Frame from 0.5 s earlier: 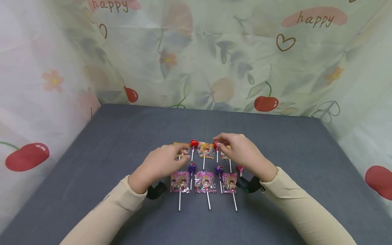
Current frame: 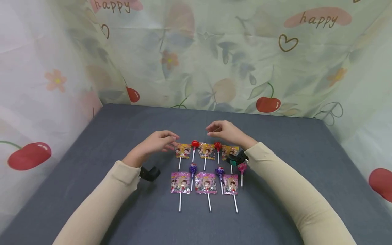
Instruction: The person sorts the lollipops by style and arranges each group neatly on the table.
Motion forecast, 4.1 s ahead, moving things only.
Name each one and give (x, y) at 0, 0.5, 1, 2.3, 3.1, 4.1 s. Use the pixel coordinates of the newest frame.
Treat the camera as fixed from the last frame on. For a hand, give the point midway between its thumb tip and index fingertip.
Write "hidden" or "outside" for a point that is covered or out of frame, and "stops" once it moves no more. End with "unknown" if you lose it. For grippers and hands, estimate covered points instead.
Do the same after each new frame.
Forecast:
flat lollipop in orange wrapper: (183, 152) (183, 152) (183, 151) (177, 148) (176, 127) (181, 128)
left hand: (178, 138) (177, 140) (181, 146) (177, 145) (174, 121) (178, 123)
right hand: (207, 132) (204, 142) (202, 146) stops

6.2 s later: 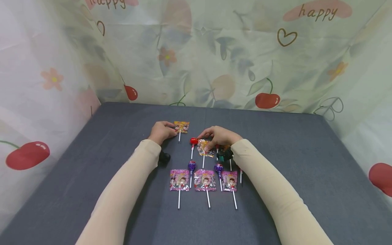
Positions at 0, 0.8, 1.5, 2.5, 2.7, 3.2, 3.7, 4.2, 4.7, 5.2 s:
flat lollipop in orange wrapper: (206, 149) (206, 148) (207, 140) (206, 119) (205, 117) (203, 109) (197, 119) (196, 127) stops
right hand: (201, 143) (201, 143) (203, 135) (206, 112) (205, 110) (205, 104) (199, 115) (198, 121) (199, 124) (199, 125)

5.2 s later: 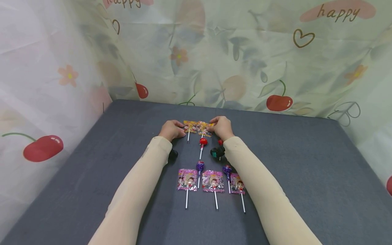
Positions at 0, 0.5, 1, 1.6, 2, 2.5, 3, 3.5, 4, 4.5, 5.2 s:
right hand: (208, 125) (208, 125) (208, 125) (208, 125) (210, 121) (222, 106) (236, 119) (241, 139) (238, 146) (237, 148) (237, 150)

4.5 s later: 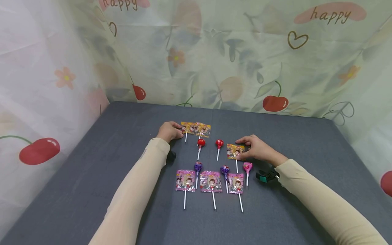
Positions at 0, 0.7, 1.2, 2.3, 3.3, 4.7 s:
flat lollipop in orange wrapper: (236, 152) (235, 152) (235, 152) (234, 136) (227, 112) (218, 129)
right hand: (234, 149) (234, 150) (234, 150) (233, 132) (231, 107) (220, 125)

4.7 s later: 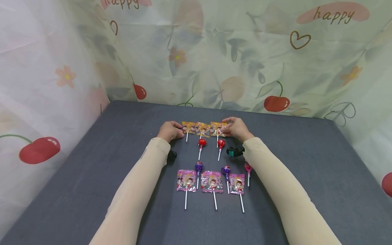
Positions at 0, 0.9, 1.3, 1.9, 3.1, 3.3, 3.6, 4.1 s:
right hand: (221, 125) (221, 128) (221, 128) (221, 128) (222, 120) (225, 118) (230, 132) (231, 168)

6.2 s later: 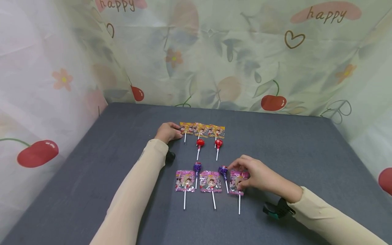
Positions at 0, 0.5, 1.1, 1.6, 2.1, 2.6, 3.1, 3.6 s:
flat lollipop in pink wrapper: (238, 183) (238, 184) (236, 182) (235, 173) (237, 148) (238, 121) (236, 111) (232, 126)
right hand: (232, 176) (232, 177) (230, 175) (230, 166) (235, 143) (241, 114) (238, 104) (235, 120)

